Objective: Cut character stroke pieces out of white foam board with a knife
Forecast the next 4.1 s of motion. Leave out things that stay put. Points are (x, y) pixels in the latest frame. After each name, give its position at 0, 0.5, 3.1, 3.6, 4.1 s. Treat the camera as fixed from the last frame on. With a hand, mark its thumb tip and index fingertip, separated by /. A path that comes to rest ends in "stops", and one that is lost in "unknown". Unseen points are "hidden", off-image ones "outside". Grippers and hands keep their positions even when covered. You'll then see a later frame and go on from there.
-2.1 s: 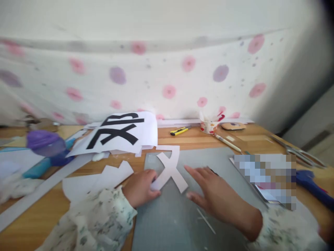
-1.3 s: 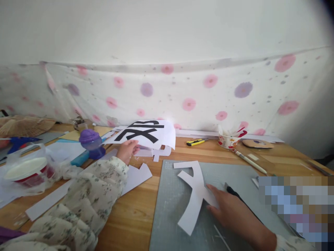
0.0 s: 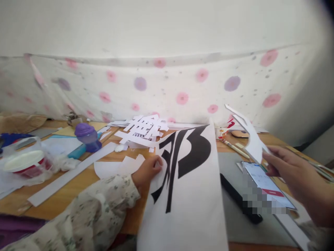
white foam 又-shaped stroke piece: (254, 141) (241, 159) (196, 181) (196, 181) (193, 182)
paper sheet printed with black character 邓: (184, 178) (206, 187) stops
pile of white foam character cutouts: (144, 130) (144, 130) (140, 125) (146, 130) (152, 136)
left hand: (160, 168)/(161, 166) (175, 167)/(173, 164) (135, 129)/(134, 129) unknown
right hand: (264, 149)/(256, 149) (246, 168)/(242, 164) (210, 197)/(207, 189) (211, 198)/(206, 186) (173, 137)/(180, 134)

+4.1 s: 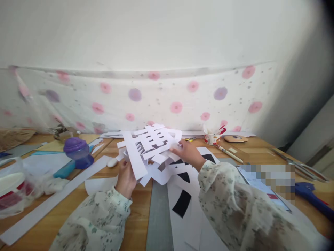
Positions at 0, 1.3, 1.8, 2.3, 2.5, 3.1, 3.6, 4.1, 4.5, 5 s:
white foam 又-shaped stroke piece: (194, 192) (194, 192) (194, 192) (194, 192) (195, 191) (197, 190) (195, 190) (196, 192) (201, 188) (202, 190)
white foam 又-shaped stroke piece: hidden (172, 150) (200, 140) (209, 185) (202, 193) (199, 190) (197, 192) (198, 194) (202, 190) (203, 192)
pile of white foam character cutouts: (150, 148) (151, 148) (140, 144) (129, 141) stops
right hand: (171, 148)/(178, 144) (181, 152)/(183, 157) (205, 149)/(210, 154) (226, 203)/(229, 210) (219, 208)/(219, 215) (221, 218)/(214, 201) (218, 215)/(209, 199) (221, 220)/(211, 203) (225, 218)/(213, 202) (224, 216)/(215, 197)

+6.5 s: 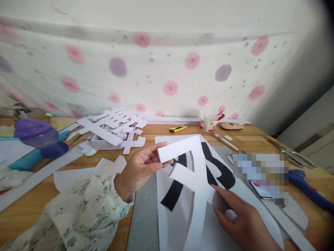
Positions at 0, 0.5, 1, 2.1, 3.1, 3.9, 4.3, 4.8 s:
white foam 又-shaped stroke piece: (199, 187) (199, 201) (200, 211) (206, 187) (213, 183) (212, 179) (195, 183) (174, 182)
white foam 又-shaped stroke piece: (200, 185) (201, 199) (204, 207) (206, 186) (213, 182) (212, 177) (195, 181) (174, 180)
left hand: (164, 164)/(165, 143) (164, 161)/(164, 147) (167, 157)/(168, 157) (166, 157)/(173, 169) (156, 157)/(169, 149) (161, 157)/(156, 150) (199, 187)/(204, 205) (187, 185)/(186, 188)
right hand: (219, 207)/(212, 188) (215, 223)/(202, 200) (222, 247)/(199, 223) (211, 204)/(204, 213) (218, 203)/(210, 212) (219, 202)/(207, 208) (202, 207)/(193, 214) (222, 209)/(228, 193)

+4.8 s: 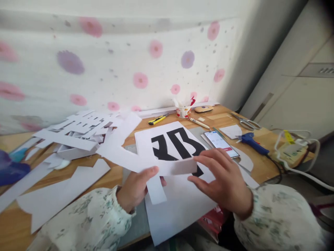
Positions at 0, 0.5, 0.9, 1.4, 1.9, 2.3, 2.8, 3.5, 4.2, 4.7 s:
white foam 又-shaped stroke piece: (148, 167) (158, 174) (152, 181) (160, 183) (161, 185) (176, 159) (185, 155) (174, 172) (169, 175) (173, 176)
white foam 又-shaped stroke piece: (148, 166) (157, 173) (152, 180) (159, 182) (161, 183) (176, 158) (185, 153) (174, 171) (169, 174) (173, 175)
left hand: (160, 166)/(162, 169) (163, 174)/(166, 172) (146, 159)/(147, 159) (158, 163)/(157, 161) (160, 164)/(162, 162) (165, 172)/(178, 183) (163, 182)/(171, 172) (179, 190)/(177, 172) (167, 187)/(161, 178) unknown
right hand: (187, 176)/(191, 163) (185, 183)/(176, 171) (173, 195)/(169, 173) (171, 160)/(167, 149) (170, 160)/(168, 151) (186, 137)/(185, 133) (196, 135)/(195, 134) (191, 146)/(189, 139) (184, 151)/(183, 142) (207, 138)/(207, 121)

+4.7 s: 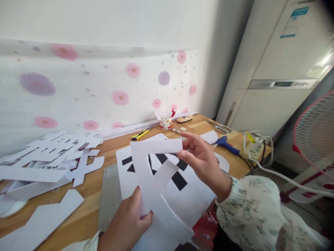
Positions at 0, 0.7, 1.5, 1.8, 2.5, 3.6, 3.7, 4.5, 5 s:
white foam 又-shaped stroke piece: (150, 197) (157, 226) (160, 221) (162, 221) (162, 233) (139, 175) (139, 172) (148, 174) (152, 166)
white foam 又-shaped stroke piece: (150, 195) (157, 224) (160, 219) (162, 220) (162, 232) (139, 174) (139, 171) (148, 172) (152, 164)
right hand: (179, 151)/(180, 135) (170, 156)/(168, 155) (180, 158)/(178, 168) (182, 161)/(179, 168) (170, 172)/(168, 158) (174, 188)/(168, 170) (169, 191)/(166, 166) (174, 181)/(171, 172) (177, 171)/(175, 162)

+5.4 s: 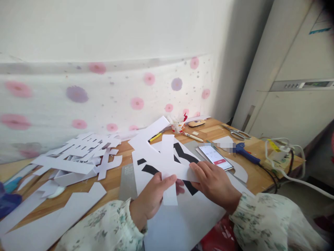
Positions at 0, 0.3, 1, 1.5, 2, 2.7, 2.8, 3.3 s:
white foam 又-shaped stroke piece: (168, 167) (162, 179) (144, 216) (144, 218) (148, 226) (149, 214) (150, 224) (167, 201)
white foam 又-shaped stroke piece: (168, 166) (162, 177) (144, 214) (144, 216) (148, 224) (150, 209) (154, 211) (167, 199)
paper sheet printed with black character 邓: (178, 187) (178, 187) (175, 186) (157, 189) stops
left hand: (176, 172)/(180, 183) (159, 161)/(163, 163) (151, 193)/(153, 194) (154, 196)/(155, 199) (164, 204)/(165, 207) (168, 215)/(172, 189) (176, 215)/(180, 190) (180, 215)/(179, 186)
right hand: (191, 176)/(190, 167) (184, 195)/(184, 180) (207, 172)/(202, 163) (191, 185)/(185, 175) (168, 171)/(169, 175) (189, 180)/(190, 189) (189, 180)/(191, 189) (193, 175)/(194, 173)

